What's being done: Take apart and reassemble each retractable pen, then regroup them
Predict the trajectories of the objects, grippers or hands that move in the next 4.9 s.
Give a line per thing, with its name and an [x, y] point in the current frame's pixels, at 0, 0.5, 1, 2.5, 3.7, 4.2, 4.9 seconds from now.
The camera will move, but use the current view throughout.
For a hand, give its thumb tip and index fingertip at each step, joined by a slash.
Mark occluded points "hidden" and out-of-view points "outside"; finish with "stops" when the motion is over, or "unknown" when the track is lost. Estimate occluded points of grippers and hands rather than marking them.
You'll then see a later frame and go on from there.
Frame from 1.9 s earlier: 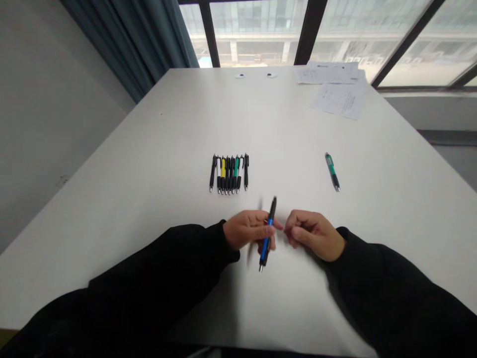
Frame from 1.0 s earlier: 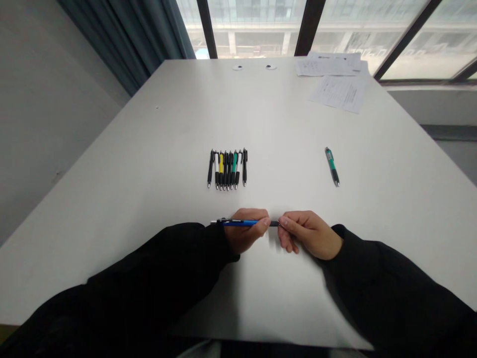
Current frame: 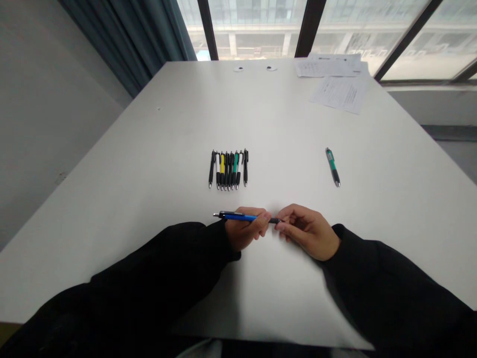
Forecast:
blue retractable pen: [248, 218] [247, 217] [248, 215] [244, 207] [242, 205] stops
silver pen tip cone: [281, 221] [281, 217] [281, 219] [304, 198] stops
small pen spring: hidden hidden hidden [284, 218] [302, 205] [303, 203] [304, 201]
left hand: [270, 212]/[262, 235] [268, 211]/[270, 231] [270, 211]/[274, 225] [269, 205]/[279, 212] [265, 202]/[272, 211] stops
right hand: [279, 225]/[278, 223] [283, 217]/[280, 220] [281, 223]/[279, 219] [288, 222]/[285, 218] [310, 208]/[310, 209] [311, 205]/[313, 204] [312, 204]/[312, 205]

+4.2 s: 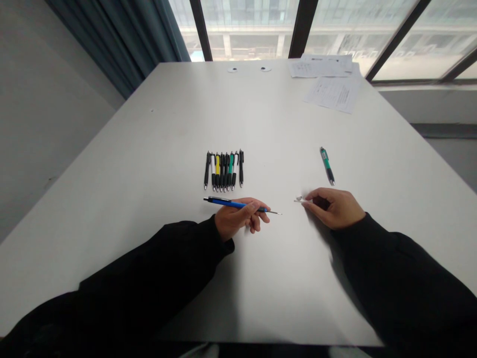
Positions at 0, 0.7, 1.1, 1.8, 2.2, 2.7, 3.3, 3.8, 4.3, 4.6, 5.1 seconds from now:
blue retractable pen: [238, 205] [237, 204] [237, 205] [237, 205] [237, 205] [239, 206] [234, 201] [233, 200] [233, 201] [248, 211] [289, 212]
thin ink refill: [275, 213] [274, 213] [274, 213] [274, 213] [274, 214] [277, 214] [294, 206] [296, 200] stops
left hand: [260, 201]/[267, 211] [260, 202]/[267, 211] [260, 202]/[268, 211] [259, 202]/[267, 210] [259, 202]/[267, 211] [262, 203]/[270, 212] [252, 197]/[262, 208] [251, 196]/[260, 205] [255, 200]/[262, 206] [269, 216]/[271, 218] [272, 216]/[275, 211]
right hand: [306, 203]/[308, 202] [307, 203]/[307, 204] [307, 202]/[306, 202] [308, 202]/[306, 202] [307, 202]/[306, 201] [285, 222]/[283, 219] [319, 209]/[318, 210] [317, 204]/[316, 204] [311, 206]/[313, 204] [280, 234]/[278, 218] [316, 214]/[313, 213]

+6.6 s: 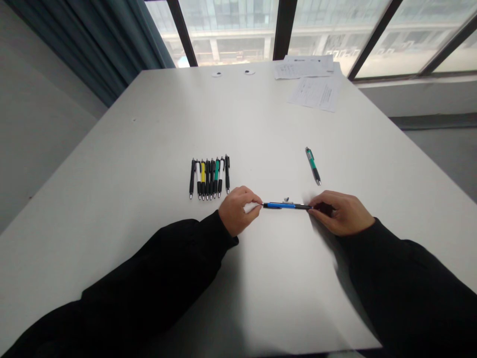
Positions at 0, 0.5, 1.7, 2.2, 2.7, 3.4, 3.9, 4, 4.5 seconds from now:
blue retractable pen: [286, 206] [286, 206] [279, 240] [277, 235] [274, 248] [273, 257] [275, 253] [274, 247] [277, 242]
thin ink refill: [285, 203] [285, 203] [285, 203] [289, 214] [300, 207] [304, 217] hidden hidden hidden
left hand: [259, 205]/[262, 205] [259, 206]/[262, 205] [287, 233]/[290, 229] [283, 232]/[278, 227] [280, 248]/[274, 240] [280, 259]/[276, 251] [287, 251]/[279, 241] [288, 249]/[279, 238] [287, 243]/[280, 232]
right hand: [313, 210]/[311, 208] [314, 211]/[312, 208] [305, 218]/[303, 220] [300, 213]/[297, 216] [324, 208]/[321, 203] [322, 199]/[321, 203] [293, 221]/[293, 226] [293, 220]/[295, 225] [294, 214]/[290, 204]

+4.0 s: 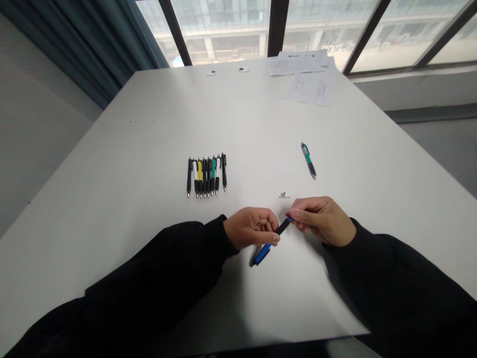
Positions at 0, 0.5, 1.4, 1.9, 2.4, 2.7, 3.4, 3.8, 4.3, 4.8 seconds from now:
silver pen tip cone: [282, 194] [282, 194] [282, 194] [282, 194] [282, 194] [282, 194] [285, 204] [292, 212] stops
small pen spring: [285, 197] [285, 198] [297, 206] [294, 211] [292, 214] hidden hidden hidden hidden hidden
left hand: [284, 243]/[276, 233] [283, 236]/[277, 227] [278, 243]/[285, 215] [278, 246]/[286, 219] [278, 247]/[287, 222] [280, 246]/[288, 228] [280, 235]/[284, 217] [280, 238]/[285, 224] [280, 238]/[286, 227] [280, 239]/[285, 231]
right hand: [289, 214]/[291, 219] [290, 209]/[287, 198] [298, 208]/[299, 205] [297, 220]/[297, 208] [294, 217]/[296, 209] [292, 223]/[293, 213] [289, 204]/[286, 203] [292, 214]/[290, 211] [293, 215]/[292, 214] [293, 217]/[292, 215]

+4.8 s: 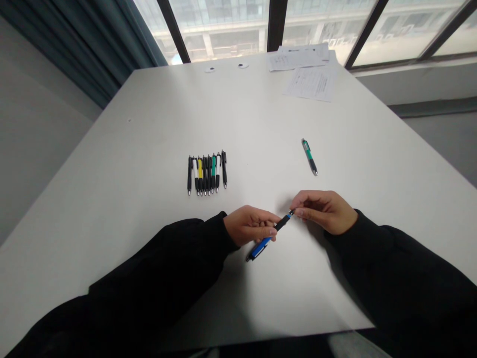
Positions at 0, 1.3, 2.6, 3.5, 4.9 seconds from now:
blue retractable pen: [268, 237] [270, 237] [267, 239] [294, 200] [295, 161]
left hand: [281, 235]/[286, 227] [283, 236]/[285, 232] [284, 239]/[284, 233] [280, 226]/[280, 216] [280, 205]/[272, 205]
right hand: [294, 213]/[293, 211] [291, 212]/[294, 219] [287, 216]/[305, 228] [311, 186]/[300, 187] [302, 181]/[307, 187]

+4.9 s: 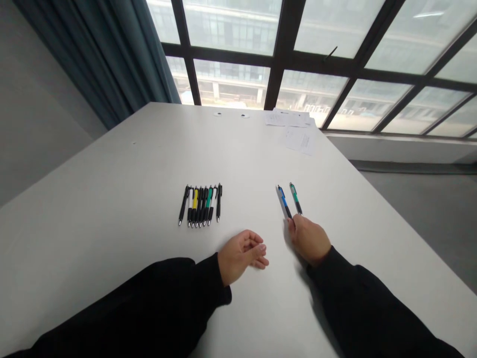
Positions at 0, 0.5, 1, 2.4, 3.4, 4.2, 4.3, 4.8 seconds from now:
black retractable pen: [218, 203] [218, 203] [218, 203] [262, 234] [261, 225] [263, 229] [263, 229] [269, 236]
left hand: [269, 245]/[261, 244] [269, 245]/[262, 249] [269, 247]/[262, 252] [244, 236]/[243, 235] [238, 223]/[239, 224] [238, 220]/[233, 241] [238, 220]/[233, 242] [251, 251]/[247, 255]
right hand: [289, 220]/[294, 227] [292, 215]/[298, 222] [293, 214]/[299, 221] [286, 229]/[287, 229] [286, 227]/[288, 229] [287, 223]/[293, 240] [288, 222]/[294, 241] [290, 219]/[292, 225]

